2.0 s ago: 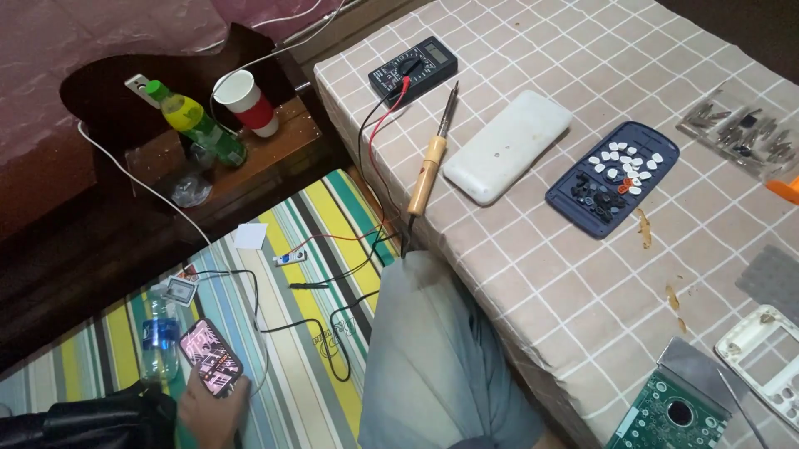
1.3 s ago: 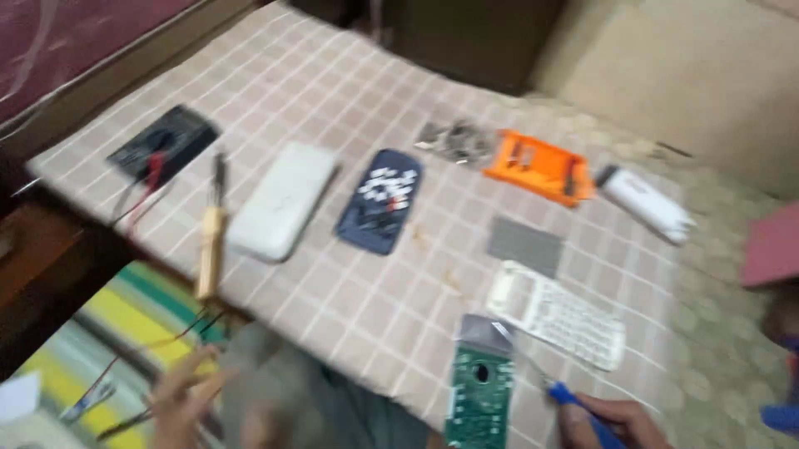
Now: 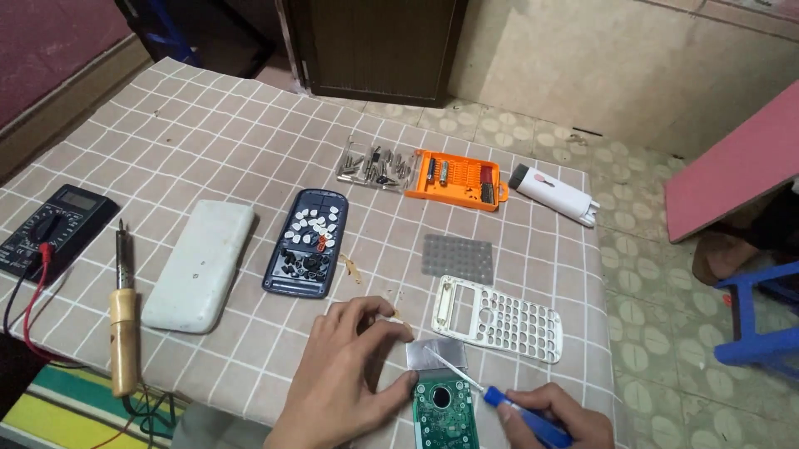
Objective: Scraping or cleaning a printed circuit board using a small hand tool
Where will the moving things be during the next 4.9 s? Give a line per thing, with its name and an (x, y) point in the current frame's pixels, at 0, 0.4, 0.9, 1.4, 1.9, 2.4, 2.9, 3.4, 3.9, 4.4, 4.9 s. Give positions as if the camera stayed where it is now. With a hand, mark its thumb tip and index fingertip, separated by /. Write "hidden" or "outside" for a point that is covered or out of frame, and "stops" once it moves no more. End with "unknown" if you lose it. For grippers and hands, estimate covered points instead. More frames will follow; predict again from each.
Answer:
blue-handled screwdriver: (502, 402) (503, 402) (504, 403) (495, 414) (498, 405) (494, 405) (485, 409) (498, 419) (507, 419) (512, 415) hidden
right hand: (508, 401)/(509, 401) (495, 411)/(499, 409) (507, 405)/(509, 410) (493, 416)/(498, 412) (487, 420)/(493, 415) (493, 413)/(497, 411) (485, 417)/(490, 412) (499, 424)/(501, 420) (499, 429)/(506, 424) (507, 429)/(514, 428) unknown

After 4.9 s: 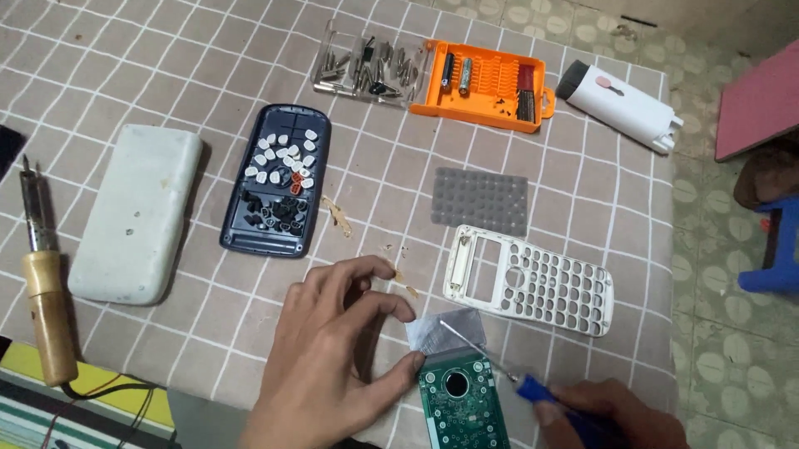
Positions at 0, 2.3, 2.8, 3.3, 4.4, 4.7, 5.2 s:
blue-handled screwdriver: hidden outside outside outside (537, 397) (544, 389) (537, 398)
green circuit board with LCD: (457, 389) (457, 413) (457, 413) (457, 413) (451, 395) stops
left hand: (420, 362)/(409, 322) outside outside (429, 419)/(440, 399) (412, 384)/(402, 323) stops

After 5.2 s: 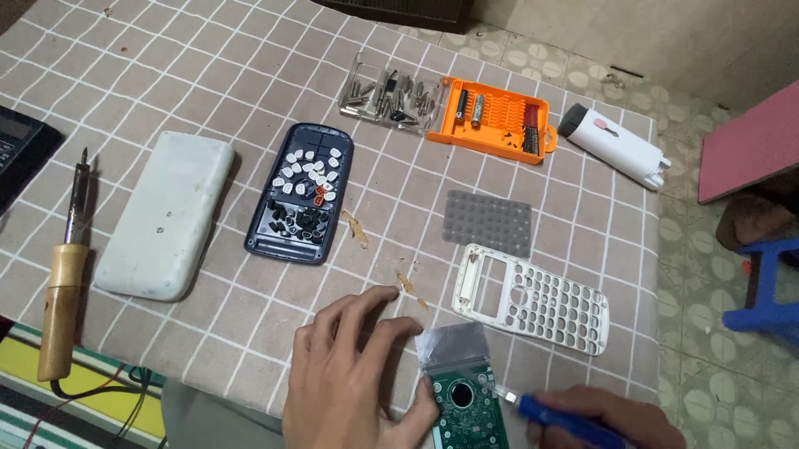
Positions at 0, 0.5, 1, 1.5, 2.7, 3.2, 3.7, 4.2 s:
blue-handled screwdriver: (537, 410) (536, 416) (544, 402) (530, 423) (530, 386) (526, 404) (531, 391) (525, 383)
green circuit board with LCD: (462, 395) (463, 398) (463, 391) (462, 390) (465, 414) stops
right hand: (547, 413)/(538, 389) (564, 442)/(522, 404) (555, 443)/(542, 396) (577, 437)/(547, 397) (537, 394)/(531, 375) (527, 413)/(517, 384) (532, 406)/(521, 381) (534, 394)/(524, 375)

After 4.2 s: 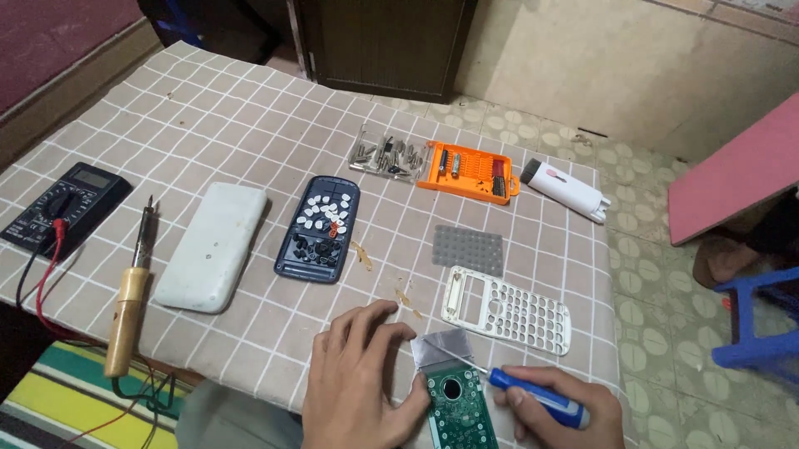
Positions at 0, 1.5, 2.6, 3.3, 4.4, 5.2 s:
blue-handled screwdriver: (507, 382) (511, 380) (510, 388) (511, 402) (516, 393) (518, 394)
right hand: (514, 389)/(506, 375) (513, 386)/(505, 374) (516, 391)/(510, 376) (514, 403)/(504, 387) (523, 392)/(515, 381) (514, 407)/(504, 387)

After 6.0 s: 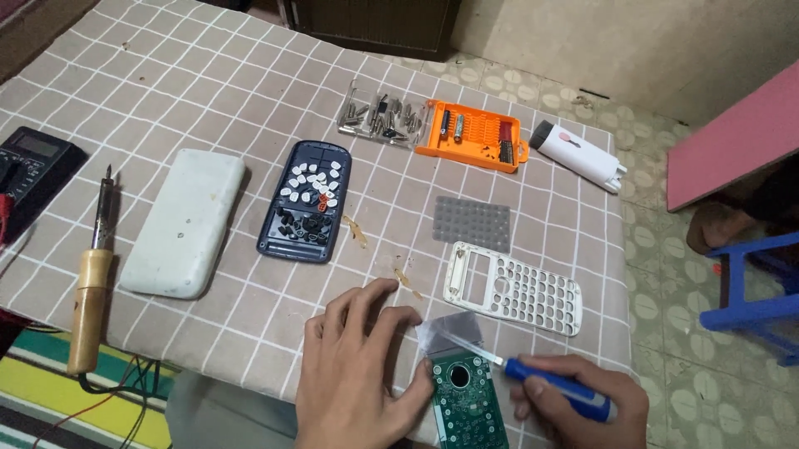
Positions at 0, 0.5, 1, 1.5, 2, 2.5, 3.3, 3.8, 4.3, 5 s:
blue-handled screwdriver: (523, 372) (522, 374) (523, 368) (520, 373) (518, 370) (514, 364) (517, 377) (523, 394) (531, 386) (532, 372)
right hand: (529, 376)/(525, 358) (523, 379)/(515, 363) (526, 377)/(516, 362) (524, 378)/(517, 360) (519, 376)/(509, 360) (522, 373)/(513, 357) (516, 384)/(508, 366) outside/(498, 383) (534, 383)/(526, 372) (533, 381)/(526, 360)

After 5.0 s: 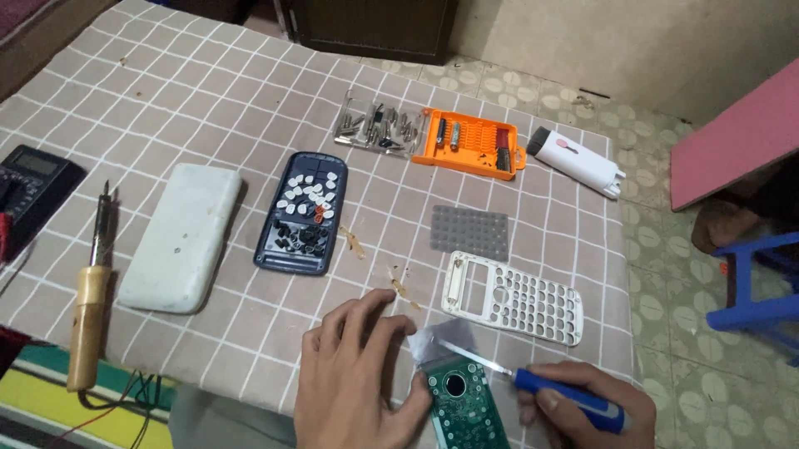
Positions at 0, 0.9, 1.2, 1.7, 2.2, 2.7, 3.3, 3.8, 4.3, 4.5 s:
blue-handled screwdriver: (533, 383) (523, 388) (523, 397) (522, 393) (521, 386) (521, 388) (529, 385) (531, 379) (533, 375) (530, 390)
green circuit board with LCD: (457, 389) (456, 411) (456, 411) (456, 409) (456, 408) stops
left hand: (427, 377)/(411, 331) (419, 388)/(405, 347) stops
right hand: (534, 392)/(527, 371) (529, 391)/(521, 372) (524, 399)/(516, 383) (519, 400)/(511, 383) (522, 398)/(515, 379) (528, 391)/(520, 373) (525, 399)/(517, 378) (529, 397)/(521, 376) (533, 391)/(524, 372) (527, 399)/(516, 384)

